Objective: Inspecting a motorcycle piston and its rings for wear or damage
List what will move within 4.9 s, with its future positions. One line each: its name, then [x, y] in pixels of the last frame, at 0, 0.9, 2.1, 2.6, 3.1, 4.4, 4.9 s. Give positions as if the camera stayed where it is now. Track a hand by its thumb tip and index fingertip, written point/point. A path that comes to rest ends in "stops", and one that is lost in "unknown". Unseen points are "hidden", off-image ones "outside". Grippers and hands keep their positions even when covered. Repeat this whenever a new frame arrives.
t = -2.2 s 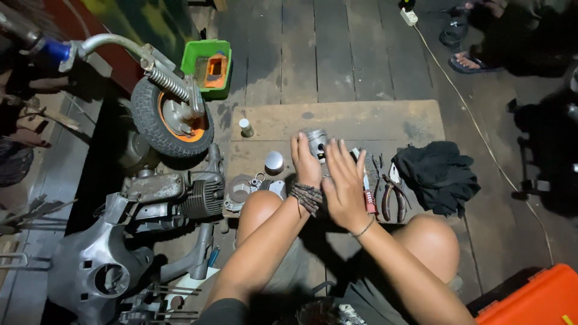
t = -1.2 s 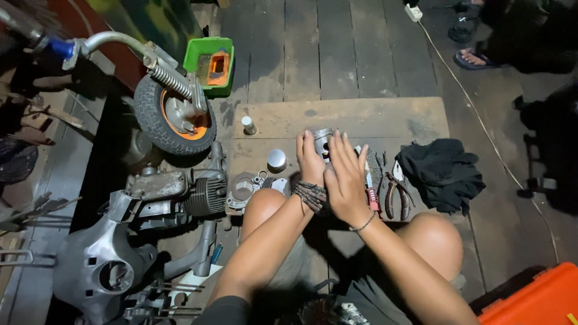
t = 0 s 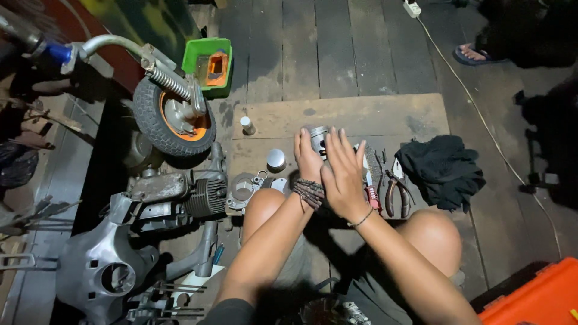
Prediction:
left hand: [304, 129]/[306, 127] [307, 129]/[305, 131] [310, 134]/[318, 139] [302, 130]/[310, 135] [309, 132]/[316, 138] [300, 129]/[308, 135] [301, 130]/[309, 135]
right hand: [325, 164]/[326, 135] [325, 163]/[326, 135] [327, 164]/[328, 135] [326, 176]/[325, 145] [327, 169]/[328, 138] [325, 178]/[326, 147] [324, 172]/[324, 140]

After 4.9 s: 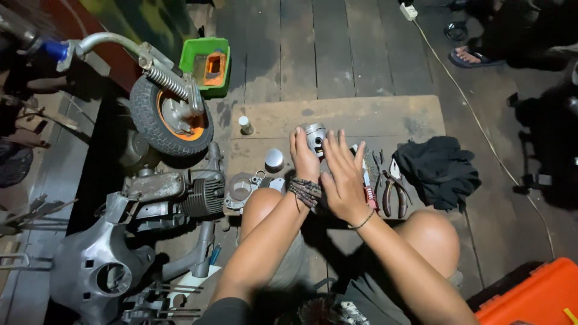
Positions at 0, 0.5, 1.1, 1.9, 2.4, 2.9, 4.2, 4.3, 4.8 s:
silver ported piston: [315, 139] [317, 136] [325, 138] [326, 145] [327, 145] [323, 144] stops
left hand: [299, 129]/[307, 134] [301, 121]/[308, 120] [311, 120]/[319, 115] [312, 130]/[320, 132] [314, 129]/[323, 128] [308, 125]/[317, 127] [304, 124]/[312, 135] [303, 126]/[310, 133] [306, 125]/[314, 130]
right hand: [323, 170]/[323, 139] [346, 164]/[335, 136] [328, 165]/[333, 136] [325, 166]/[335, 134] [329, 166]/[338, 134] [323, 172]/[331, 139] stops

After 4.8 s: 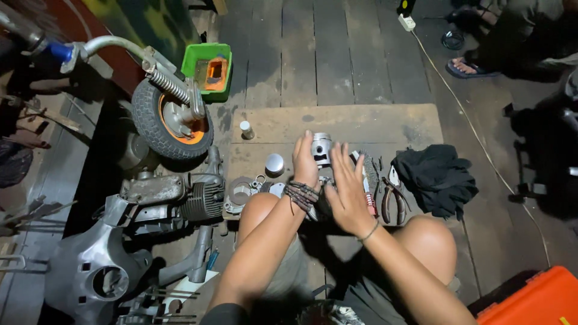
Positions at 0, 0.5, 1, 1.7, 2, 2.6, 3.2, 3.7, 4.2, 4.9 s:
right hand: [328, 182]/[331, 149] [328, 175]/[334, 142] [328, 173]/[334, 141] [325, 177]/[332, 143] [327, 176]/[332, 143] [325, 183]/[329, 149] [322, 185]/[328, 150] [325, 180]/[330, 145] [322, 172]/[330, 139] [322, 185]/[327, 151]

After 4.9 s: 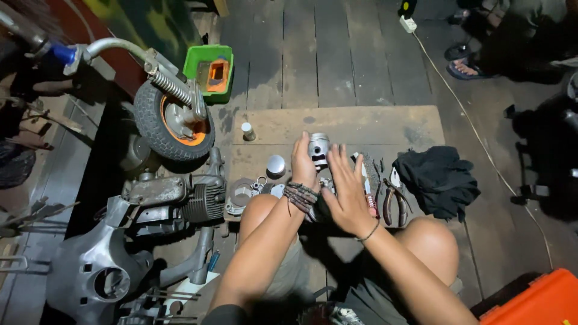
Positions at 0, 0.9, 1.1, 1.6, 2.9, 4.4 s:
right hand: [323, 186]/[327, 152] [322, 183]/[326, 148] [320, 192]/[324, 152] [322, 178]/[329, 142] [324, 178]/[332, 143] [332, 176]/[335, 143]

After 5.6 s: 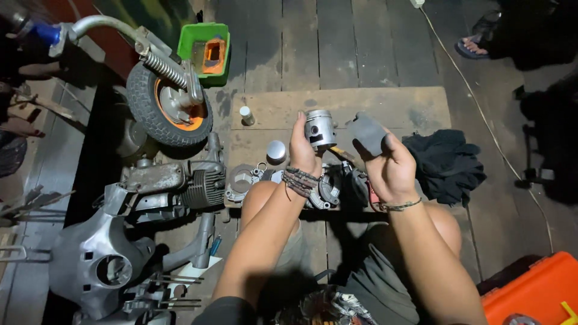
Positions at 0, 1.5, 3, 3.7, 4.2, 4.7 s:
silver ported piston: [320, 130] [336, 137] [329, 138] [324, 134] [324, 134] [328, 138]
grey sandpaper piece: [368, 134] [379, 141] hidden hidden hidden hidden
left hand: [306, 113]/[313, 109] [325, 120]/[336, 122] [317, 124]/[323, 128] [309, 121]/[314, 121] [311, 117]/[305, 118] [317, 124]/[317, 126]
right hand: [385, 134]/[374, 118] [376, 144]/[380, 137] [332, 159]/[343, 129] [333, 167]/[340, 135] [332, 163]/[340, 132] [331, 160]/[340, 129]

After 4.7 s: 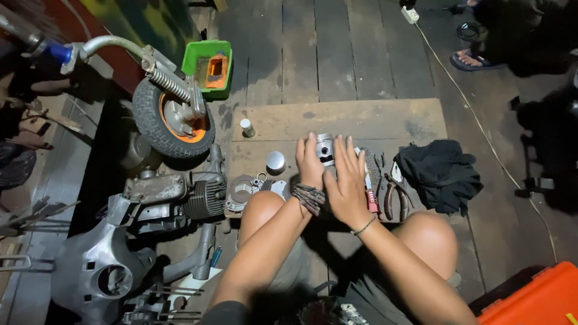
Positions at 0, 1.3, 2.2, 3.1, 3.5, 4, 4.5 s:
left hand: [314, 136]/[315, 137] [310, 134]/[316, 132] [312, 135]/[317, 130] [306, 128]/[314, 131] [310, 130]/[316, 135] [304, 124]/[297, 127] [308, 130]/[312, 140]

